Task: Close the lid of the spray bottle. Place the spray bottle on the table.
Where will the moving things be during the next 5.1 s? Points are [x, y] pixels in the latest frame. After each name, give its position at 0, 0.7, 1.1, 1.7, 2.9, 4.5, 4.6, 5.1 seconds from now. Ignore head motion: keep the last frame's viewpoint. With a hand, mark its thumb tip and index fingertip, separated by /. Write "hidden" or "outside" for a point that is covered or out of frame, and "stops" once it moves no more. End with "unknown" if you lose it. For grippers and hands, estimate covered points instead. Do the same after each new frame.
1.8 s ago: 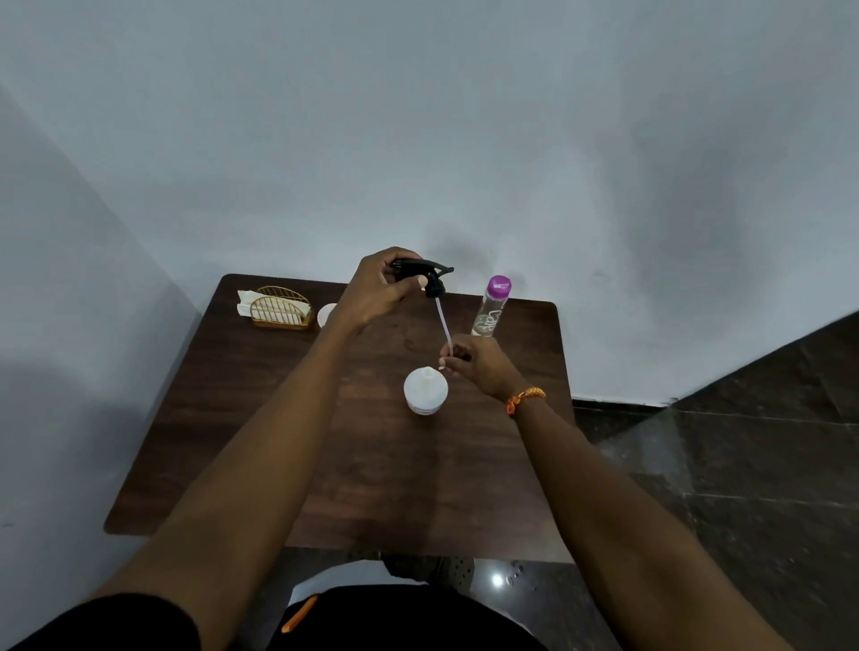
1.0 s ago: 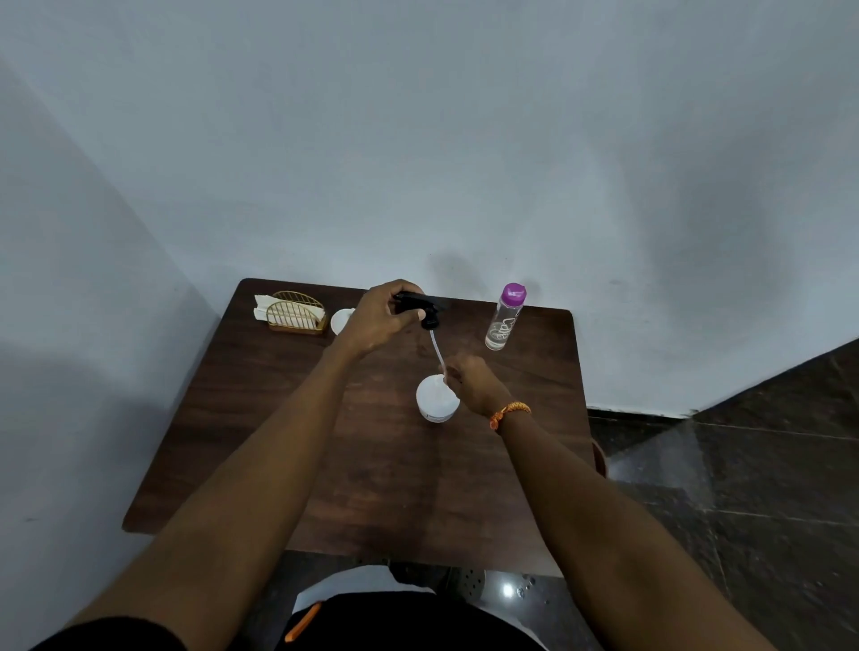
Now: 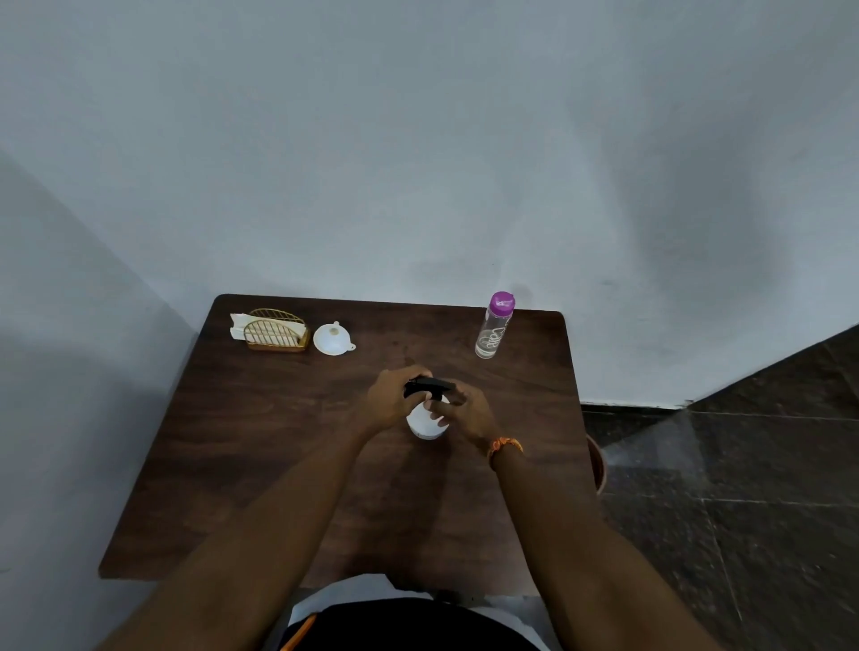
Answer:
black trigger spray head: [429, 387] [425, 388] [423, 385] [422, 386] [421, 390] [499, 494] [510, 520] [508, 547]
white spray bottle: [427, 420] [427, 420] [427, 420] [427, 420] [422, 420] [481, 556] [499, 588] [490, 638]
left hand: [426, 392]/[431, 386] [423, 396]/[423, 390] [431, 385]/[426, 387] [429, 386]/[419, 388] [429, 388]/[417, 391] [477, 438]/[481, 434] [472, 423]/[474, 436] [445, 515]/[452, 525]
right hand: [428, 406]/[431, 389] [422, 402]/[423, 388] [418, 404]/[423, 388] [417, 404]/[422, 380] [416, 406]/[424, 394] [478, 505]/[471, 493] [492, 531]/[486, 524] [493, 563]/[493, 569]

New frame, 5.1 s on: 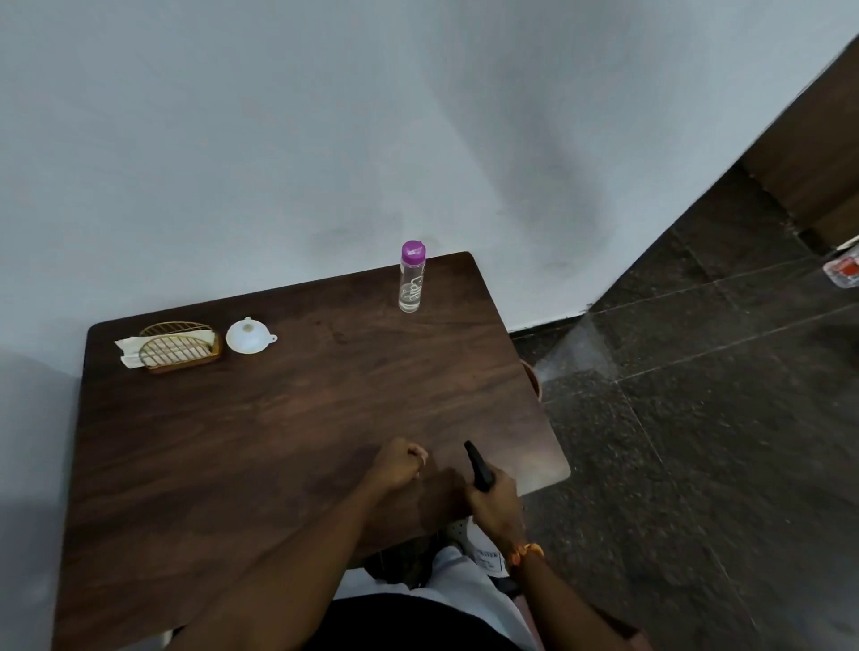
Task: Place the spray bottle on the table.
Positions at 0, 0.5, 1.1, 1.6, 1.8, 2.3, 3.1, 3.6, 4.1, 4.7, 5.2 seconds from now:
black trigger spray head: [479, 467] [501, 483] [469, 502] [477, 504] [470, 504] [471, 508] [501, 513] [482, 493] [442, 464] [466, 427] [420, 397]
white spray bottle: [485, 548] [489, 565] [462, 569] [466, 569] [459, 565] [458, 571] [477, 582] [463, 555] [453, 541] [458, 513] [436, 481]
left hand: [416, 463]/[425, 470] [427, 469]/[435, 470] [433, 461]/[443, 464] [447, 464]/[454, 472] [468, 472]/[466, 483] [475, 477]/[463, 482] [502, 485]/[499, 496] [483, 463]/[477, 476] [439, 443]/[434, 455] [469, 418]/[463, 431] [418, 387]/[419, 401]
right hand: [470, 486]/[472, 490] [489, 505]/[487, 501] [461, 515]/[458, 498] [466, 518]/[465, 487] [456, 506]/[455, 482] [459, 513]/[456, 491] [491, 528]/[486, 523] [470, 502]/[466, 478] [434, 476]/[432, 473] [458, 443]/[458, 447] [420, 419]/[420, 422]

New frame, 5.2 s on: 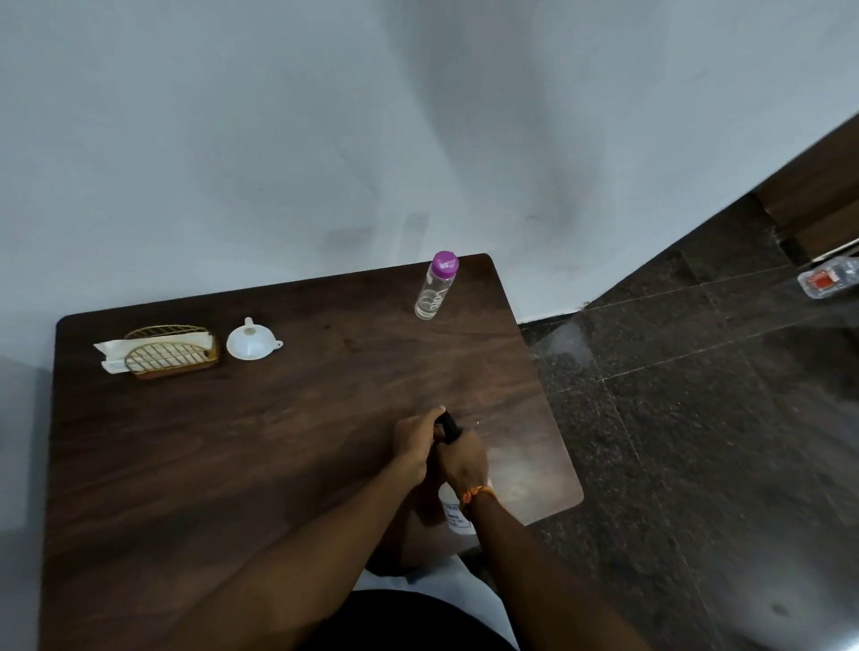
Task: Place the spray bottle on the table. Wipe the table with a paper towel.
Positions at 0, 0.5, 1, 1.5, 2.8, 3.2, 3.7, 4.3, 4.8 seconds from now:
black trigger spray head: [448, 427] [372, 331] [357, 309] [347, 299] stops
white spray bottle: [456, 509] [365, 367] [353, 336] stops
white paper towel: hidden hidden hidden hidden hidden hidden [115, 348] [284, 401] [430, 408]
left hand: [442, 412]/[442, 425] [344, 349]/[357, 353] [345, 364]/[350, 343] [324, 374]/[316, 365] [121, 410]/[119, 399] [117, 361]/[122, 339] [95, 352]/[95, 338] [256, 382]/[262, 373] [400, 420]/[401, 400]
right hand: [442, 444]/[444, 448] [351, 337]/[356, 318] [340, 335]/[369, 319] [343, 377]/[376, 355] [160, 390]/[162, 377] [136, 382]/[130, 359] [150, 358]/[147, 321] [290, 387]/[284, 374] [468, 413]/[464, 384]

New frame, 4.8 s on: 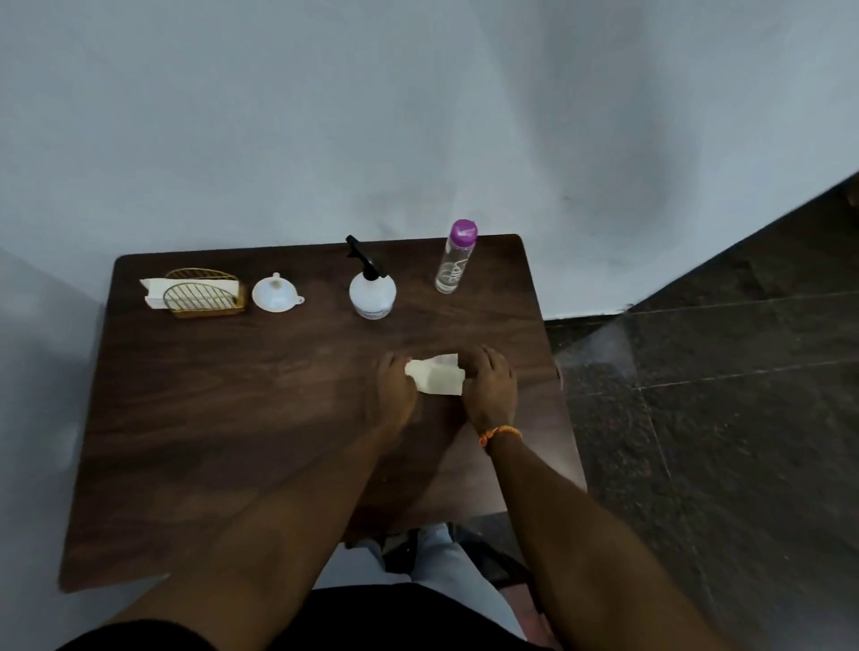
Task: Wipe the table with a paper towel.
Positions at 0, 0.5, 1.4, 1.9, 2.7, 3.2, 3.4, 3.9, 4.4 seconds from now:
white paper towel: [435, 376] [434, 368] [513, 328] [401, 344] [549, 394] [417, 385] [402, 419] [515, 401] [538, 428]
left hand: [403, 383]/[407, 365] [429, 399]/[422, 369] [505, 351]/[502, 323] [391, 379]/[387, 348] [545, 425]/[539, 392] [413, 426]/[404, 393] [401, 470]/[387, 437] [507, 436]/[502, 403] [525, 458]/[521, 427]
right hand: [472, 386]/[472, 357] [428, 404]/[431, 369] [499, 360]/[510, 329] [394, 387]/[396, 349] [531, 430]/[545, 395] [402, 429]/[410, 388] [388, 464]/[396, 422] [500, 434]/[510, 401] [505, 467]/[529, 429]

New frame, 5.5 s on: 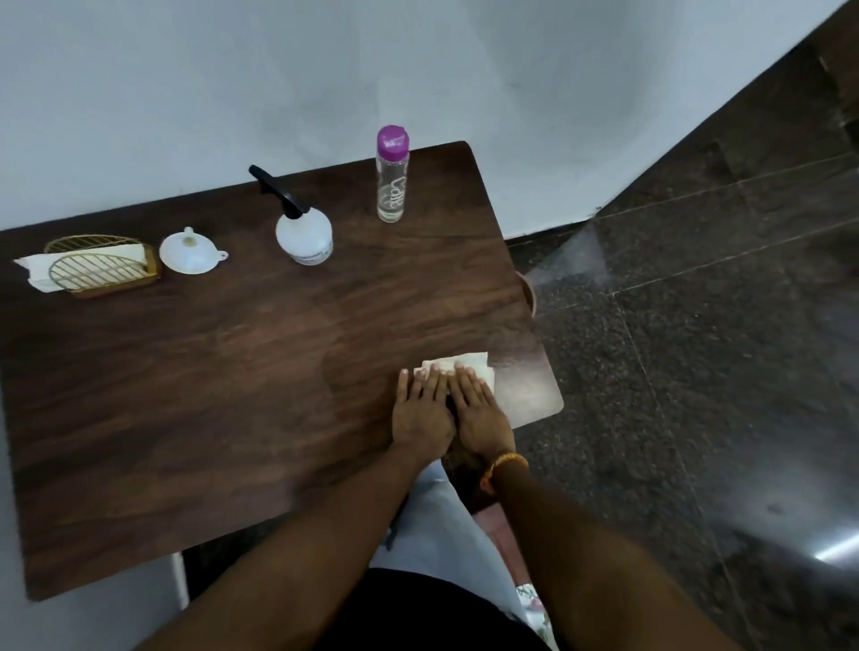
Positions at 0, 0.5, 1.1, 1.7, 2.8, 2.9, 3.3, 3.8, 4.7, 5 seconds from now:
white paper towel: [456, 369] [531, 391] [388, 409] [482, 413] [490, 232] [488, 232] [386, 257] [321, 305] [375, 462] [382, 458]
left hand: [450, 408]/[444, 372] [521, 423]/[515, 387] [385, 463]/[372, 416] [479, 457]/[470, 414] [487, 256]/[479, 228] [485, 256]/[476, 229] [383, 291]/[373, 259] [315, 345]/[307, 307] [365, 495]/[364, 458] [375, 486]/[375, 472]
right hand: [447, 411]/[453, 375] [507, 430]/[525, 394] [368, 468]/[382, 417] [470, 460]/[478, 418] [478, 272]/[484, 239] [472, 275]/[480, 240] [369, 304]/[378, 264] [310, 352]/[318, 308] [373, 521]/[364, 498] [381, 540]/[376, 502]

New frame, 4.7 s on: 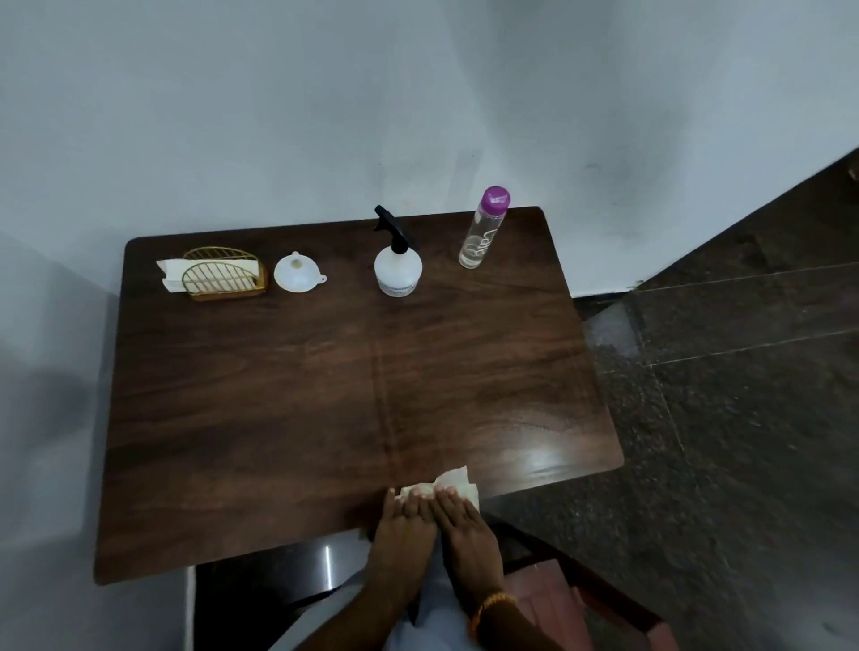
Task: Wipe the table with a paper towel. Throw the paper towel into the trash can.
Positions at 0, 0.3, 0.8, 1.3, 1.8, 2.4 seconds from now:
white paper towel: [440, 490] [446, 488] [498, 435] [588, 374] [642, 329] [629, 317]
left hand: [429, 522]/[429, 484] [440, 514]/[437, 501] [499, 431]/[478, 415] [586, 367]/[572, 366] [643, 325]/[638, 322] [620, 333]/[615, 321]
right hand: [437, 550]/[425, 526] [440, 572]/[436, 532] [512, 436]/[507, 419] [597, 374]/[590, 377] [651, 336]/[649, 325] [634, 338]/[629, 332]

